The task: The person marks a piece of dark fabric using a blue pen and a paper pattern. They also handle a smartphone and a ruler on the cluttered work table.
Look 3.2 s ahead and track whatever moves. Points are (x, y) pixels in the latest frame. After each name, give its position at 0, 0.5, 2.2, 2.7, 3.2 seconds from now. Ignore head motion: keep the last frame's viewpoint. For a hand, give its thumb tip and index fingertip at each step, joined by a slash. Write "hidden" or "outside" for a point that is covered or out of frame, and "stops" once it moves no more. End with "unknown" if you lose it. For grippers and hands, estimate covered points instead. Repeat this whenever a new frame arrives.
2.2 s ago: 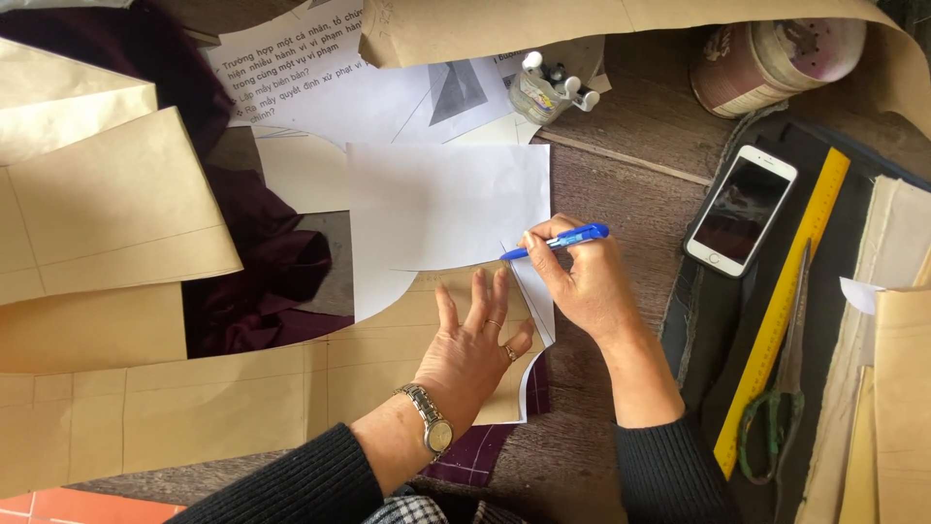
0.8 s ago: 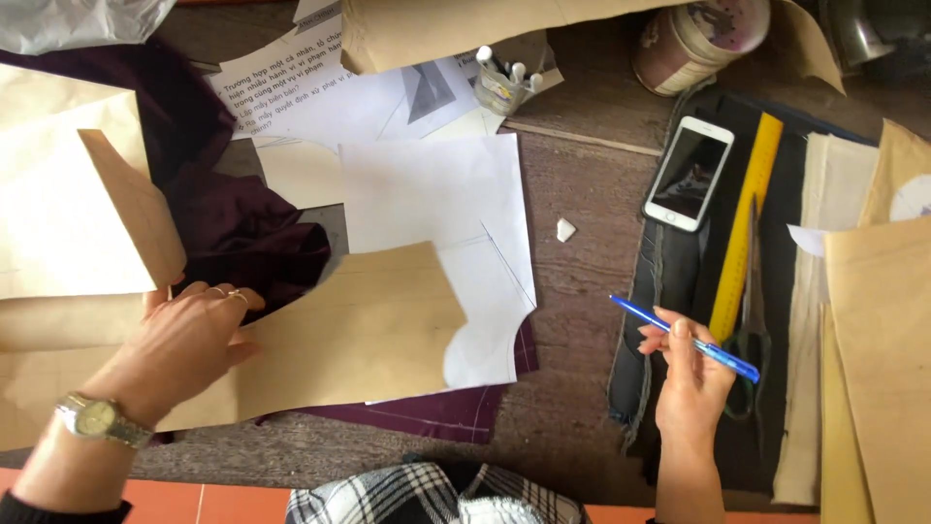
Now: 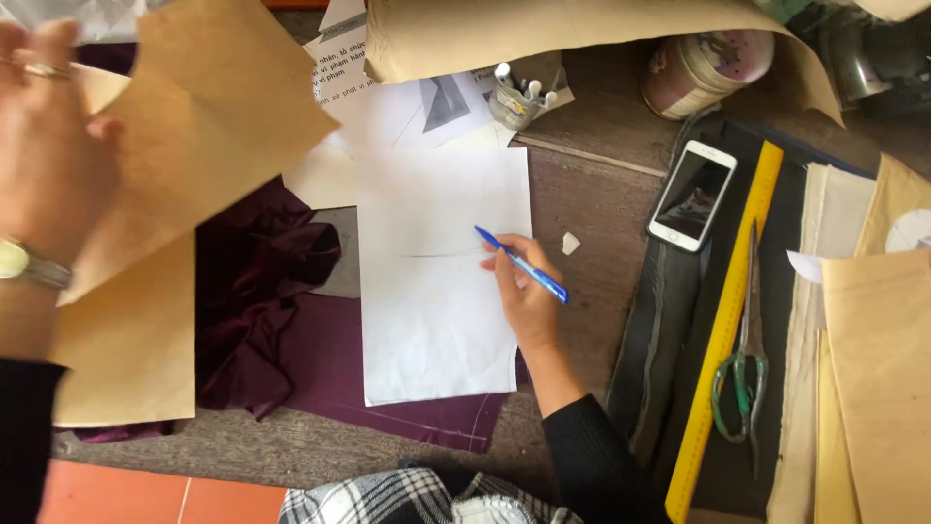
blue ballpoint pen: (522, 265) (528, 267) outside outside (825, 458)
brown paper bodice pattern: (182, 153) (228, 176) stops
left hand: (115, 130)/(70, 26) (433, 262)/(438, 241) unknown
right hand: (500, 252)/(497, 241) (499, 256)/(498, 253) outside outside/(827, 494) (810, 431)/(788, 404)

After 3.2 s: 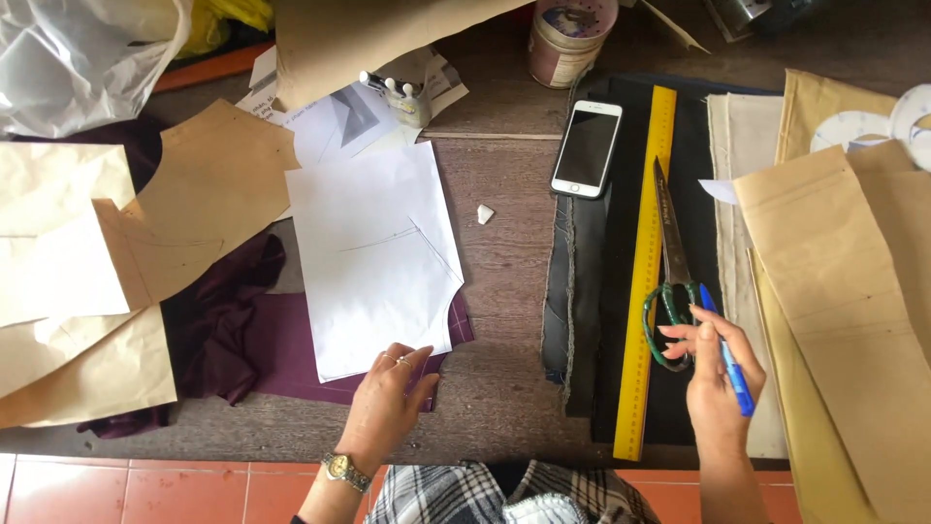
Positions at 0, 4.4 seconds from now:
blue ballpoint pen: (726, 351) outside
left hand: (435, 378)/(429, 347) (561, 349)/(553, 315)
right hand: (703, 327)/(690, 310) outside

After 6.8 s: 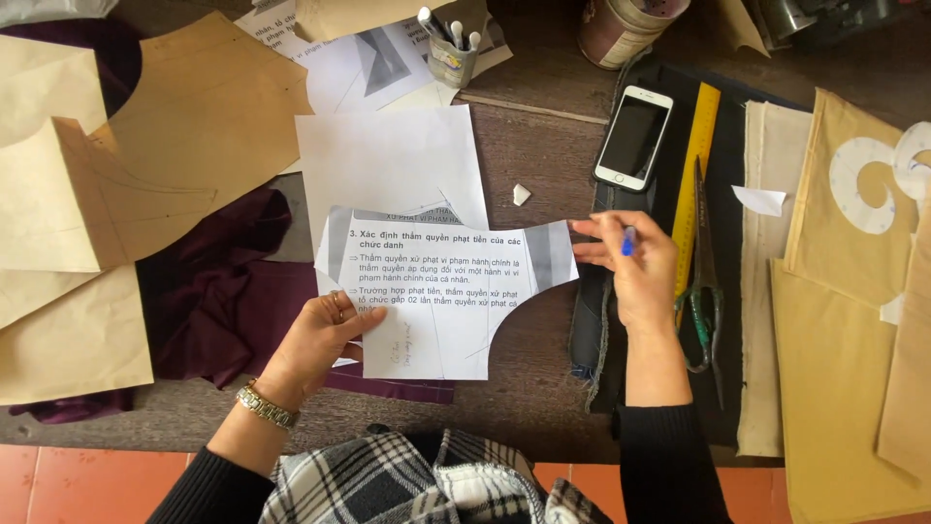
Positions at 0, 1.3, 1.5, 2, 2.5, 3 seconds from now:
blue ballpoint pen: (628, 240) (632, 255) (632, 257) (628, 260) (545, 253) (516, 233)
white pattern pieces with printed text: (433, 288) (384, 280) (378, 280) (316, 264) (341, 298) (343, 297)
left hand: (384, 312)/(384, 313) (345, 312)/(340, 303) (341, 312)/(338, 302) (274, 312)/(267, 302) (296, 338)/(296, 318) (300, 334)/(298, 313)
right hand: (604, 217)/(596, 217) (620, 223)/(594, 236) (619, 226)/(594, 238) (612, 231)/(587, 242) (514, 242)/(507, 238) (491, 225)/(480, 222)

